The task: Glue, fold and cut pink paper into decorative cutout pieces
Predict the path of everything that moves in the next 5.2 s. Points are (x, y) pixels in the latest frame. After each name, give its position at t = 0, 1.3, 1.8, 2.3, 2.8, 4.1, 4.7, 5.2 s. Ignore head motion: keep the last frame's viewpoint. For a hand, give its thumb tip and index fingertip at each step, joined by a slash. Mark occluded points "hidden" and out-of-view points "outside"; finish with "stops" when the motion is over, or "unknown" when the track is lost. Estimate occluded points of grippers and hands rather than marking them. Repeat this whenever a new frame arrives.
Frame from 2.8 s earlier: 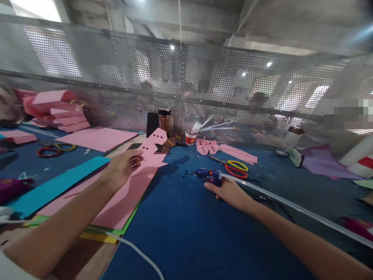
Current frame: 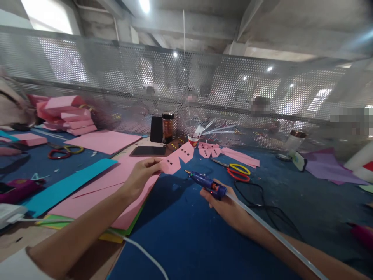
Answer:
pink paper glasses with black dots: (178, 158) (187, 165) stops
left hand: (168, 165)/(168, 165) (175, 171)/(175, 173) stops

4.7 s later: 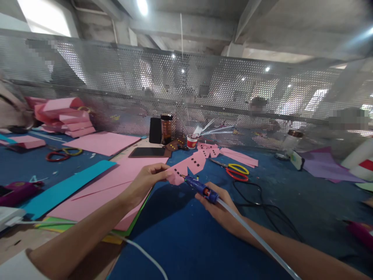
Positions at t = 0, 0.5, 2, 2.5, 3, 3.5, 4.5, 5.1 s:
pink paper glasses with black dots: (186, 166) (186, 166) (181, 162) (185, 167) (187, 172) (193, 176) (214, 194) (212, 194)
blue hot glue gun: (203, 190) (203, 190) (226, 193) (226, 195) (225, 193) (228, 196) (249, 207) (249, 207)
left hand: (174, 172)/(174, 175) (174, 172)/(174, 174) (167, 166)/(167, 168) (172, 169)/(173, 171) (174, 170)/(174, 174) (177, 174)/(177, 177) (193, 193)/(196, 195) (193, 192)/(195, 194)
right hand: (199, 196)/(205, 200) (199, 196)/(204, 200) (233, 202)/(227, 191) (233, 203)/(226, 191) (235, 202)/(225, 189) (235, 200)/(229, 184) (239, 186)/(232, 177) (230, 173)/(223, 169)

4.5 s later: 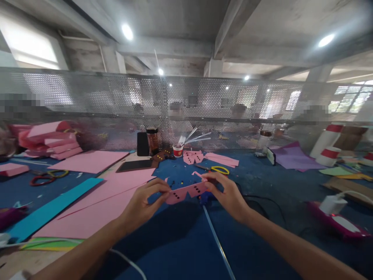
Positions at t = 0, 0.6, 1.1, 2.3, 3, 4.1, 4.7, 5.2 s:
pink paper glasses with black dots: (186, 192) (187, 193) (188, 198) (188, 200) (188, 202) (188, 204) (187, 202) (186, 201)
right hand: (207, 183)/(202, 176) (201, 173)/(197, 171) (200, 177)/(195, 175) (202, 177)/(198, 172) (202, 179)/(200, 177) (207, 185)/(201, 179) (205, 181)/(200, 178) (203, 185)/(197, 186)

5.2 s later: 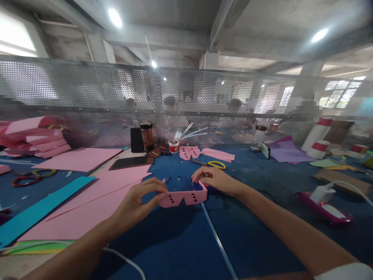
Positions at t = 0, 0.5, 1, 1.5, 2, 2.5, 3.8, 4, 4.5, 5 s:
pink paper glasses with black dots: (183, 197) (181, 190) (179, 187) (179, 185) (183, 172) (191, 153) (192, 153) hidden hidden hidden
left hand: (165, 194)/(168, 196) (162, 188)/(164, 191) (160, 184)/(159, 191) (161, 183)/(162, 188) (164, 168)/(169, 166) (177, 157)/(177, 152) (176, 160)/(177, 156) stops
right hand: (200, 181)/(194, 182) (201, 178)/(198, 177) (202, 177)/(199, 173) (202, 163)/(196, 169) (198, 163)/(196, 165) (203, 149)/(202, 150) (203, 148)/(203, 145) unknown

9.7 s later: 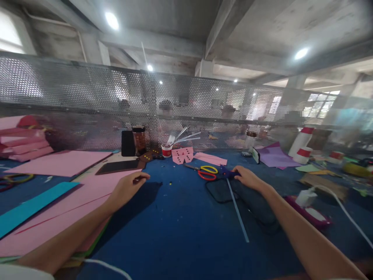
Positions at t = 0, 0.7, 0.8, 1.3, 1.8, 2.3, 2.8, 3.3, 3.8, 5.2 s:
triangular pink paper piece: (104, 180) (104, 180) (104, 180) (104, 180) (105, 171) (106, 160) (177, 173) (181, 161) (173, 194) (174, 193)
left hand: (147, 178)/(150, 178) (147, 178)/(149, 177) (144, 176)/(146, 176) (105, 199)/(109, 186) unknown
right hand: (236, 177)/(232, 173) (238, 178)/(234, 174) (239, 178)/(234, 174) (233, 167)/(228, 164) (227, 168)/(222, 167) (218, 168)/(212, 166) (194, 181)/(192, 174) (206, 170)/(208, 160) (187, 216)/(185, 210) (190, 221)/(192, 221)

